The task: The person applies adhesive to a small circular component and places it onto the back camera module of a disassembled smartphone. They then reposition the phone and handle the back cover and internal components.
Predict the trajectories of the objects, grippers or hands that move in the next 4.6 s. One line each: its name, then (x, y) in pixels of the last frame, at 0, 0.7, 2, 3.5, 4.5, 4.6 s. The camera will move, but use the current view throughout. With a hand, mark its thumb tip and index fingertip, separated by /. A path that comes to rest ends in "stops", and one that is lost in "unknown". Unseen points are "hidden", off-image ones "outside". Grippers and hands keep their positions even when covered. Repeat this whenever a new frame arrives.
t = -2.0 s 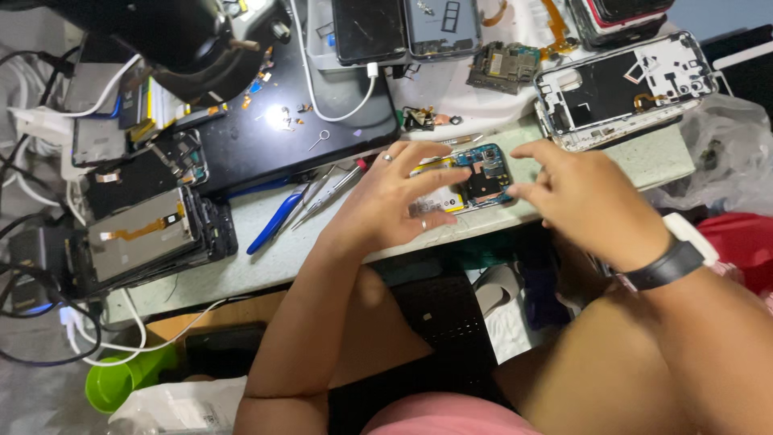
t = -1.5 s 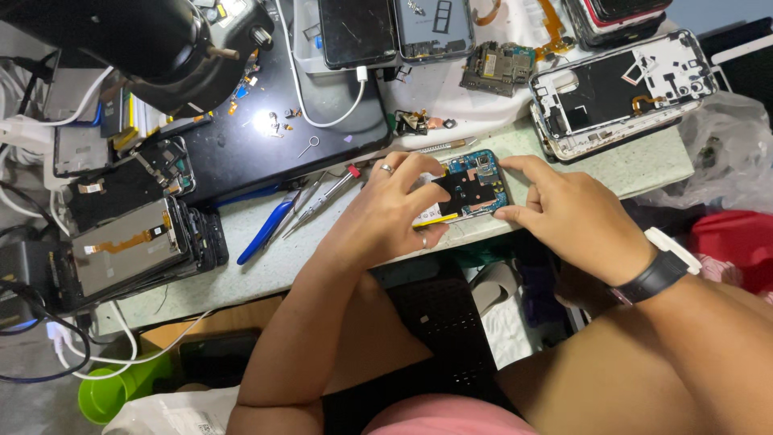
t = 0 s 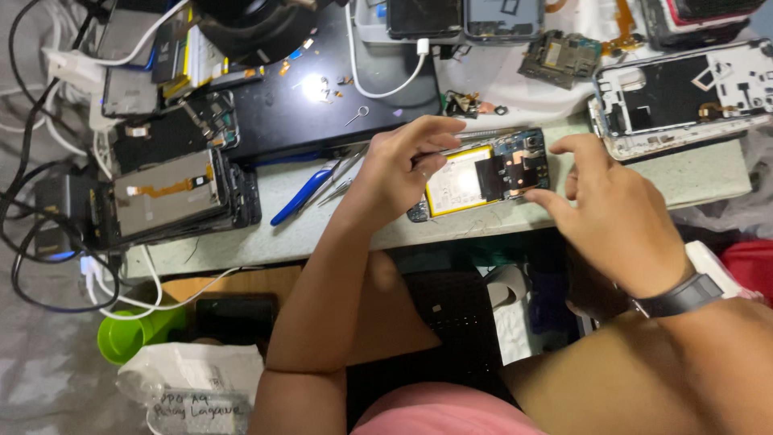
left hand: (446, 160)/(461, 124) (443, 163)/(464, 132) (460, 180)/(475, 158) (445, 146)/(451, 138) (444, 138)/(449, 130) (429, 130)/(435, 120)
right hand: (530, 197)/(561, 151) (522, 176)/(519, 152) (511, 174)/(517, 170) (511, 194)/(516, 186) stops

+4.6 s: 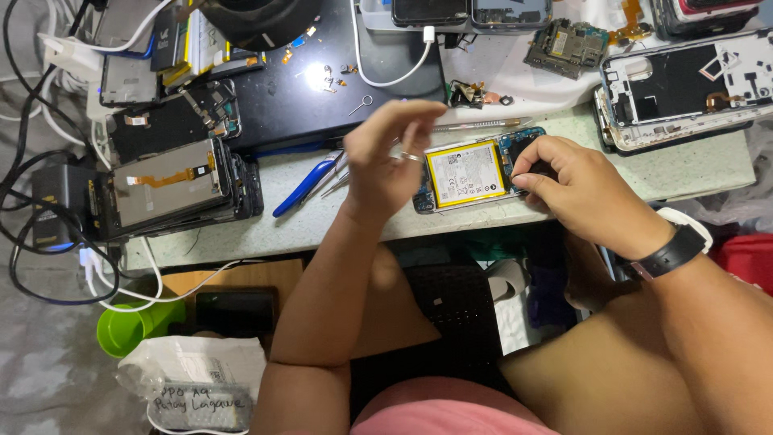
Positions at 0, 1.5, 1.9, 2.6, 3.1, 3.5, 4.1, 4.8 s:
opened smartphone with yellow-edged battery: (479, 170) (470, 180) (468, 180) (470, 175) (457, 180) stops
slim metal craft knife: (477, 124) (459, 128) (469, 132) (468, 86) (331, 185) (341, 202) (367, 202) (382, 209)
left hand: (433, 117)/(440, 106) (420, 155)/(425, 147) (438, 140)/(436, 137) (446, 112)/(464, 82) (310, 179)/(292, 159) (364, 202)/(351, 189) (401, 205)/(389, 196) (418, 212)/(399, 202)
right hand: (518, 180)/(520, 178) (478, 213)/(465, 186) (480, 212)/(470, 195) (471, 207)/(464, 178) stops

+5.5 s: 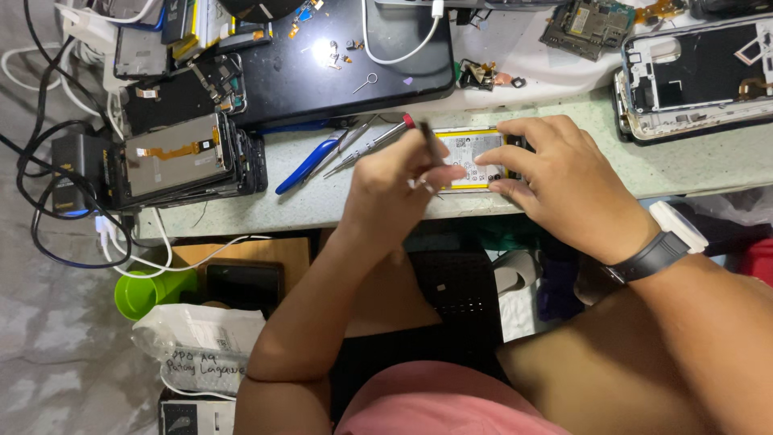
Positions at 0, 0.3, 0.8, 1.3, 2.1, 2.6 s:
slim metal craft knife: (434, 151) (413, 196) (371, 164) (403, 158) (417, 168) (418, 149)
left hand: (460, 171)/(438, 157) (442, 203)/(427, 191) (407, 169)/(394, 156) (437, 160)/(421, 145) (453, 163)/(437, 154) (458, 146)/(438, 133)
right hand: (494, 191)/(483, 163) (495, 192)/(485, 157) (492, 196)/(488, 125) (491, 201)/(488, 111) (487, 197)/(497, 126) (489, 197)/(497, 126)

